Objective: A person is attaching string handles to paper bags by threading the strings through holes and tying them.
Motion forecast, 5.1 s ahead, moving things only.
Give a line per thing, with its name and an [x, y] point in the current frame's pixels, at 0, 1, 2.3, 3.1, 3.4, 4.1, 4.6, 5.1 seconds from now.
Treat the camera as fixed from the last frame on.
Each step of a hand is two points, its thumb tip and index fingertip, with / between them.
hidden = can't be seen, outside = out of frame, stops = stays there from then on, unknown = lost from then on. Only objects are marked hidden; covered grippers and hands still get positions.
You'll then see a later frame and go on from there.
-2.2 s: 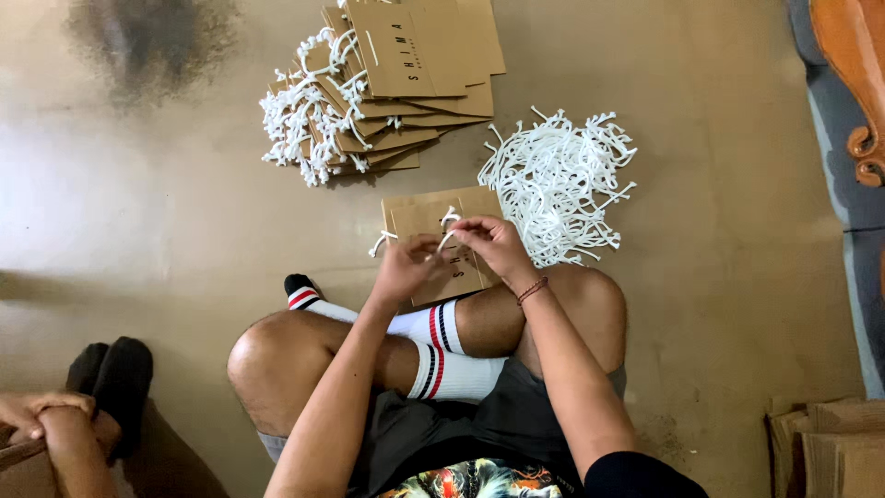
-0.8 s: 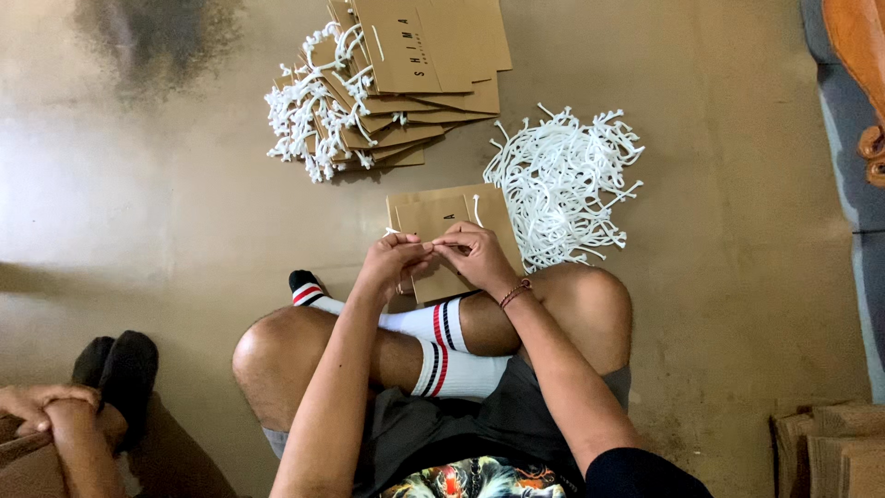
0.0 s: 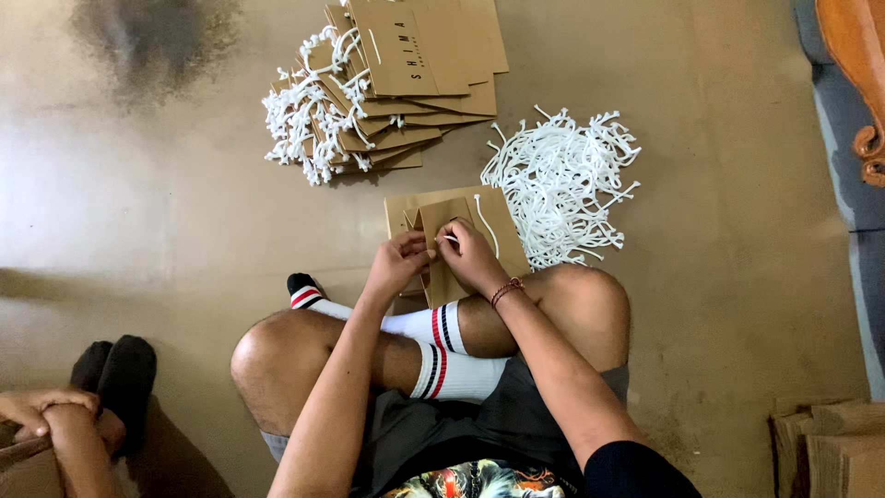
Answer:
brown SHIMA paper bag: [470, 243] [469, 242] [466, 241] [450, 239] [449, 237] [446, 241] [454, 243] [455, 242]
white string handle: [487, 228] [410, 229] [440, 237] [429, 244] [429, 242] [474, 215] [438, 229] [441, 238]
left hand: [432, 254]/[428, 235] [387, 226]/[389, 221] [427, 247]/[433, 243] [436, 250]/[436, 242] [436, 246]/[435, 243] [404, 252]/[388, 224] [411, 238]/[413, 231] [436, 249]/[435, 241]
right hand: [439, 239]/[441, 237] [436, 250]/[433, 252] [436, 243]/[436, 245] [443, 234]/[440, 237] [442, 233]/[440, 234] [554, 200]/[553, 192] [445, 240]/[449, 225] [440, 257]/[436, 241]

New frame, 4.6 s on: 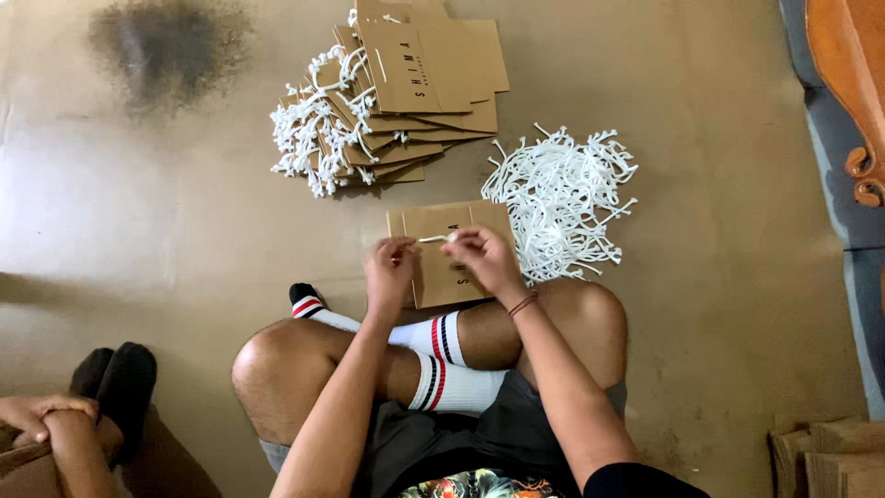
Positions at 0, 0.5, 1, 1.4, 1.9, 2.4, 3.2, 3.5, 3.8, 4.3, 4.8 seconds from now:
brown SHIMA paper bag: [454, 253] [455, 252] [456, 254] [459, 250] [463, 253] [466, 250] [459, 237] stops
white string handle: [438, 239] [441, 248] [442, 248] [444, 247] [448, 250] [448, 249] [437, 243] [438, 240] [441, 238] [441, 240] [420, 259]
left hand: [411, 248]/[413, 241] [436, 259]/[435, 251] [427, 259]/[418, 246] [415, 267]/[412, 264] [420, 274]/[424, 275] [426, 278]/[429, 274] [426, 273]/[417, 277] [431, 273]/[427, 263] [430, 272]/[429, 264] [429, 270]/[432, 268] [422, 249]/[413, 234]
right hand: [445, 250]/[449, 236] [440, 266]/[436, 251] [434, 261]/[431, 256] [432, 278]/[433, 276] [437, 277]/[440, 279] [438, 279]/[432, 276] [440, 267]/[431, 252] [438, 267]/[429, 256] [439, 262]/[428, 252] [440, 264]/[429, 251] [434, 275]/[428, 234]

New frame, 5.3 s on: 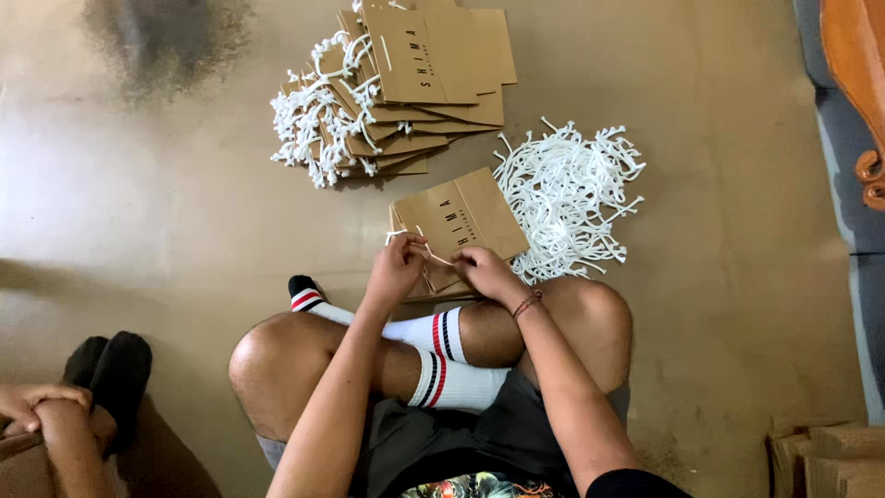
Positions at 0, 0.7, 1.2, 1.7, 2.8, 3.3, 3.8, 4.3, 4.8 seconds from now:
brown SHIMA paper bag: [463, 227] [462, 229] [464, 226] [463, 228] [463, 228] [464, 229] [457, 238] [458, 244] [462, 245]
white string handle: [434, 256] [434, 247] [437, 244] [432, 251] [437, 246] [434, 250] [415, 241] [423, 280] [429, 281]
left hand: [423, 255]/[427, 242] [433, 253]/[439, 247] [436, 254]/[440, 245] [441, 258]/[442, 250] [435, 257]/[438, 256] [447, 255]/[444, 249] [427, 234]/[430, 255] [416, 253]/[411, 249] [421, 255]/[413, 256]
right hand: [455, 261]/[447, 260] [440, 254]/[440, 250] [442, 247]/[441, 241] [447, 243]/[444, 241] [442, 251]/[439, 250] [448, 244]/[444, 243] [415, 281]/[428, 262] [432, 281]/[435, 266] [443, 282]/[435, 277]

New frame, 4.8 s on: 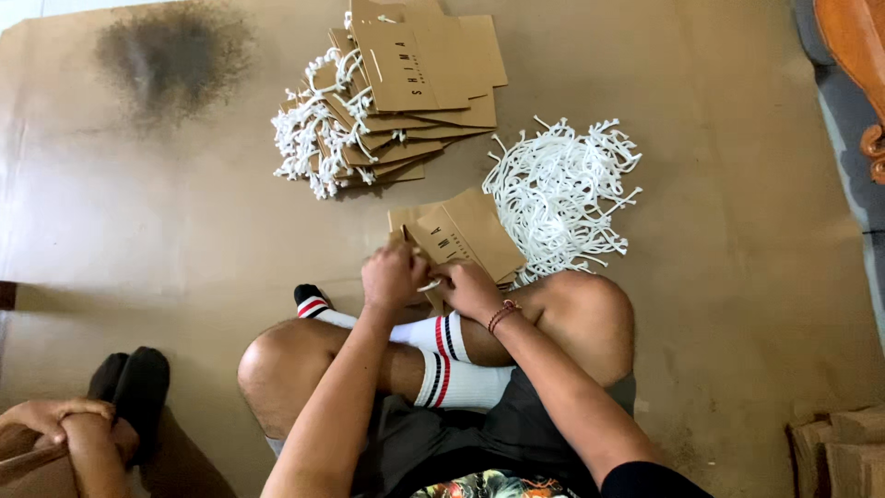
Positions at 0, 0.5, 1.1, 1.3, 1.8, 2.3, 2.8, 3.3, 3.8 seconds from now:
brown SHIMA paper bag: [460, 246] [466, 243] [459, 239] [432, 155] [418, 52] stops
white string handle: [429, 284] [431, 286] [425, 251] [414, 200] [381, 47] stops
white string handle: hidden hidden hidden hidden hidden [549, 218] [514, 242] [474, 249] [449, 257]
left hand: [418, 258]/[409, 260] [434, 271]/[436, 279] [439, 283]/[429, 258] [403, 207]/[386, 182] [416, 277]/[393, 253] [411, 278]/[401, 265] [416, 278]/[402, 263] [420, 280]/[410, 269] [442, 273]/[444, 252]
right hand: [439, 283]/[431, 278] [436, 281]/[437, 282] [448, 271]/[443, 260] [516, 210]/[522, 199] [510, 234]/[506, 236] [551, 217]/[552, 208] [521, 222]/[514, 231] [464, 265]/[461, 253] [458, 254]/[453, 248]

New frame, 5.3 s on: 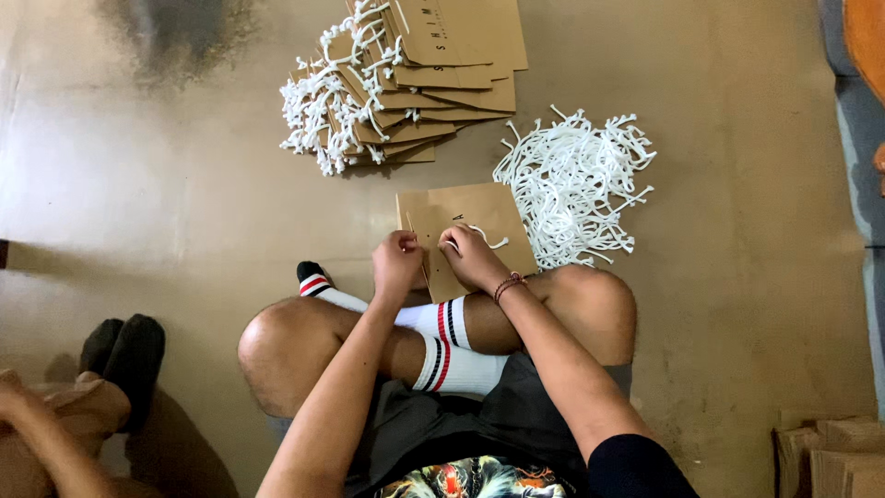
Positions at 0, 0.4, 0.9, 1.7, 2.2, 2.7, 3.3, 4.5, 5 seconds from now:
white string handle: [478, 238] [480, 240] [480, 232] [473, 235] [428, 227] [441, 240] [445, 234] [433, 244] [469, 211]
left hand: [412, 246]/[413, 238] [441, 246]/[434, 231] [431, 231]/[433, 230] [429, 244]/[422, 249] [414, 216]/[418, 214] [440, 248]/[444, 236] [446, 243]/[445, 241] [429, 250]/[426, 234] [421, 246]/[405, 213]
right hand: [440, 245]/[442, 244] [449, 233]/[447, 232] [433, 248]/[435, 239] [444, 246]/[440, 235] [441, 241]/[439, 235] [447, 242]/[444, 233] [447, 240]/[451, 241] [437, 252]/[432, 235] [516, 205]/[512, 198]

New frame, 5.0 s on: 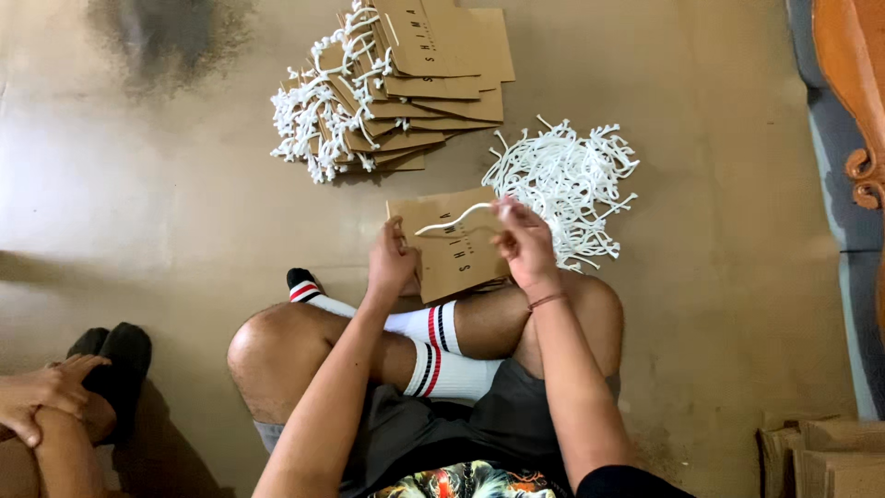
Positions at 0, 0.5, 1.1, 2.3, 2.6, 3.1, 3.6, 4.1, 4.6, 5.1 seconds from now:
brown SHIMA paper bag: [449, 245] [462, 240] [464, 240] [469, 237] [468, 236] [464, 234] [466, 229] stops
white string handle: [460, 216] [445, 227] [444, 239] [446, 233] [444, 231] [442, 232] [445, 227] [415, 243] [434, 242] [432, 245]
left hand: [414, 251]/[398, 219] [435, 254]/[441, 244] [429, 254]/[422, 237] [427, 267]/[436, 264] [430, 269]/[432, 269] [432, 268]/[429, 270] [433, 264]/[430, 257] [394, 219]/[406, 220] [424, 243]/[427, 232] [438, 257]/[438, 255]
right hand: [506, 210]/[503, 204] [448, 254]/[446, 249] [433, 256]/[435, 250] [442, 270]/[437, 273] [441, 269]/[435, 266] [440, 271]/[437, 269] [439, 264]/[438, 257] [438, 273]/[430, 251] [452, 247]/[445, 245] [449, 257]/[435, 249]

